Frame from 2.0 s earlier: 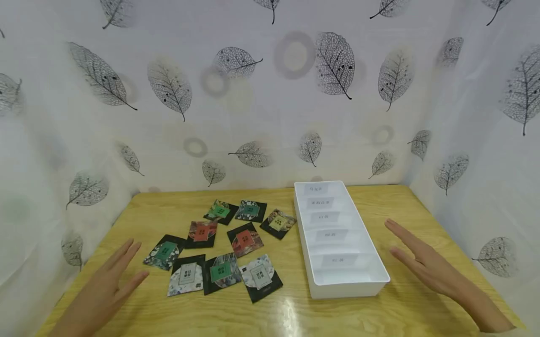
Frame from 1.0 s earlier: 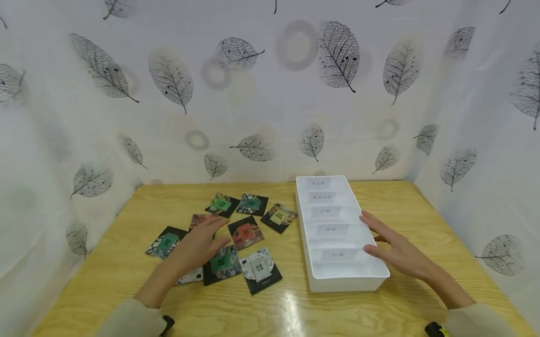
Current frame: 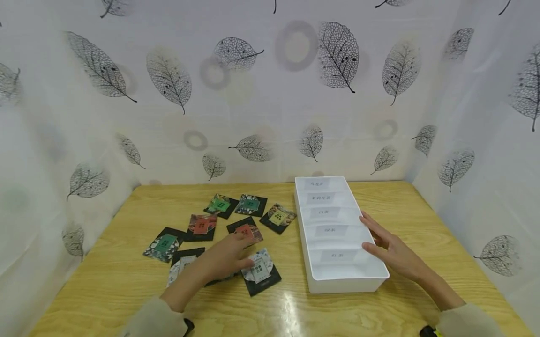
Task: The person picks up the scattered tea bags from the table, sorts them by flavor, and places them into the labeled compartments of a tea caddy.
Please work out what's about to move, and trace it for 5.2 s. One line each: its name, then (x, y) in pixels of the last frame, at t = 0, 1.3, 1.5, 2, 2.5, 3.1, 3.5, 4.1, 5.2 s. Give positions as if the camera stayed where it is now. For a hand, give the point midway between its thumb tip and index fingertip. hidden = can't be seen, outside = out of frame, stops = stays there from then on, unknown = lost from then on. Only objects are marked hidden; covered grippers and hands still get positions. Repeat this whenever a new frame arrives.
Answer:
white and black tea bag: (262, 271) (266, 271) (265, 267) (270, 245) (293, 211) (317, 201) (324, 213) (325, 218) (328, 223)
left hand: (255, 253) (266, 265) (264, 259) (267, 233) (288, 198) (312, 190) (320, 203) (321, 212) (317, 225)

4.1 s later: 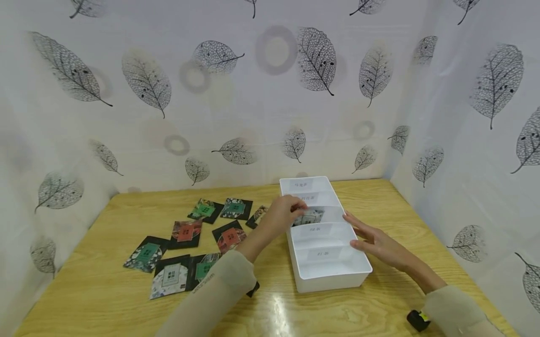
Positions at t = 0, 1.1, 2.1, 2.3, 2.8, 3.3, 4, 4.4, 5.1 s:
left hand: (306, 212) (303, 224) (238, 214) (218, 217) (173, 240) (171, 267) (156, 289) unknown

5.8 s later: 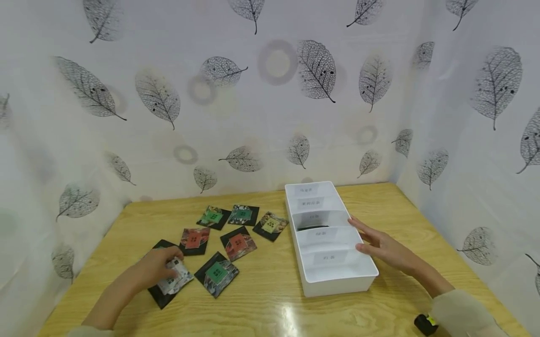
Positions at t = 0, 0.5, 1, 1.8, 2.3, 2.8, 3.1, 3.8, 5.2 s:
white and black tea bag: (171, 281) (160, 274) (206, 237) (268, 218) (301, 204) (314, 210) (319, 226) (316, 226) (311, 225)
left hand: (180, 269) (166, 258) (198, 225) (259, 209) (292, 199) (308, 208) (312, 228) (308, 231) (286, 216)

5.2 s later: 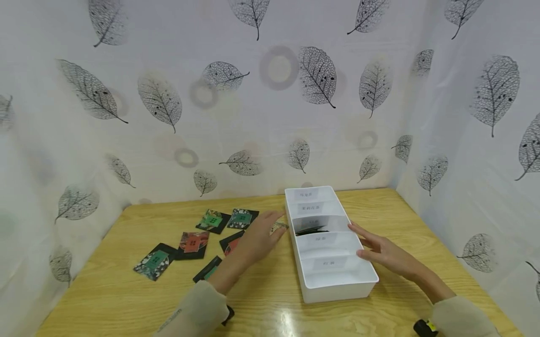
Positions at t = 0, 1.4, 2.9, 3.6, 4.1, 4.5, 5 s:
teal and black tea bag: (242, 218) (244, 219) (249, 216) (245, 207) (245, 200) (250, 200) (282, 192)
left hand: (286, 220) (237, 216) (237, 218) (237, 202) (232, 194) (238, 194) (269, 190)

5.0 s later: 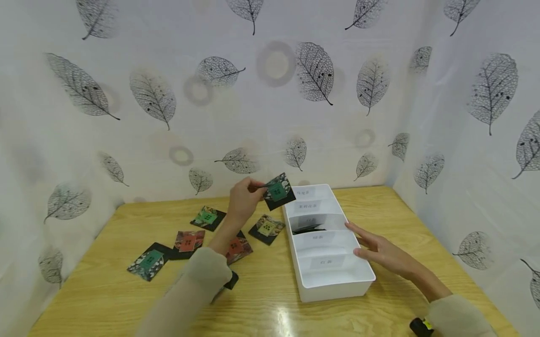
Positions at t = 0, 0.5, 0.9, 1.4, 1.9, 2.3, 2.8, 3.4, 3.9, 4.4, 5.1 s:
teal and black tea bag: (278, 191) (306, 204) (304, 212) hidden hidden hidden hidden hidden hidden hidden hidden
left hand: (265, 189) (295, 207) (296, 214) (294, 216) (294, 210) (273, 205) (240, 204) (205, 204) (194, 210) (200, 221) (202, 214)

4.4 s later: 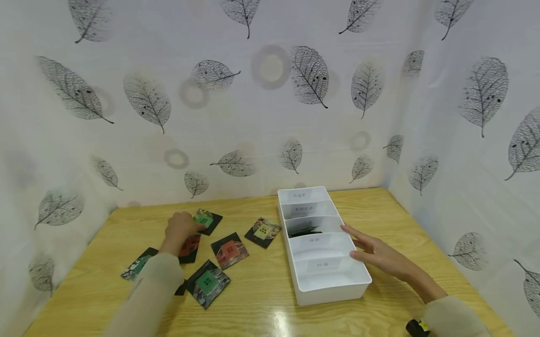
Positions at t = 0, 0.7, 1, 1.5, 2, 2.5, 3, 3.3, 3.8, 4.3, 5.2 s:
green and black tea bag: (205, 221) (206, 215) (214, 205) (233, 199) (247, 192) (285, 184) (298, 199) (300, 202) hidden hidden hidden
left hand: (195, 224) (198, 217) (206, 203) (224, 195) (238, 188) (278, 182) (291, 196) (291, 201) (289, 204) (282, 201) (255, 213)

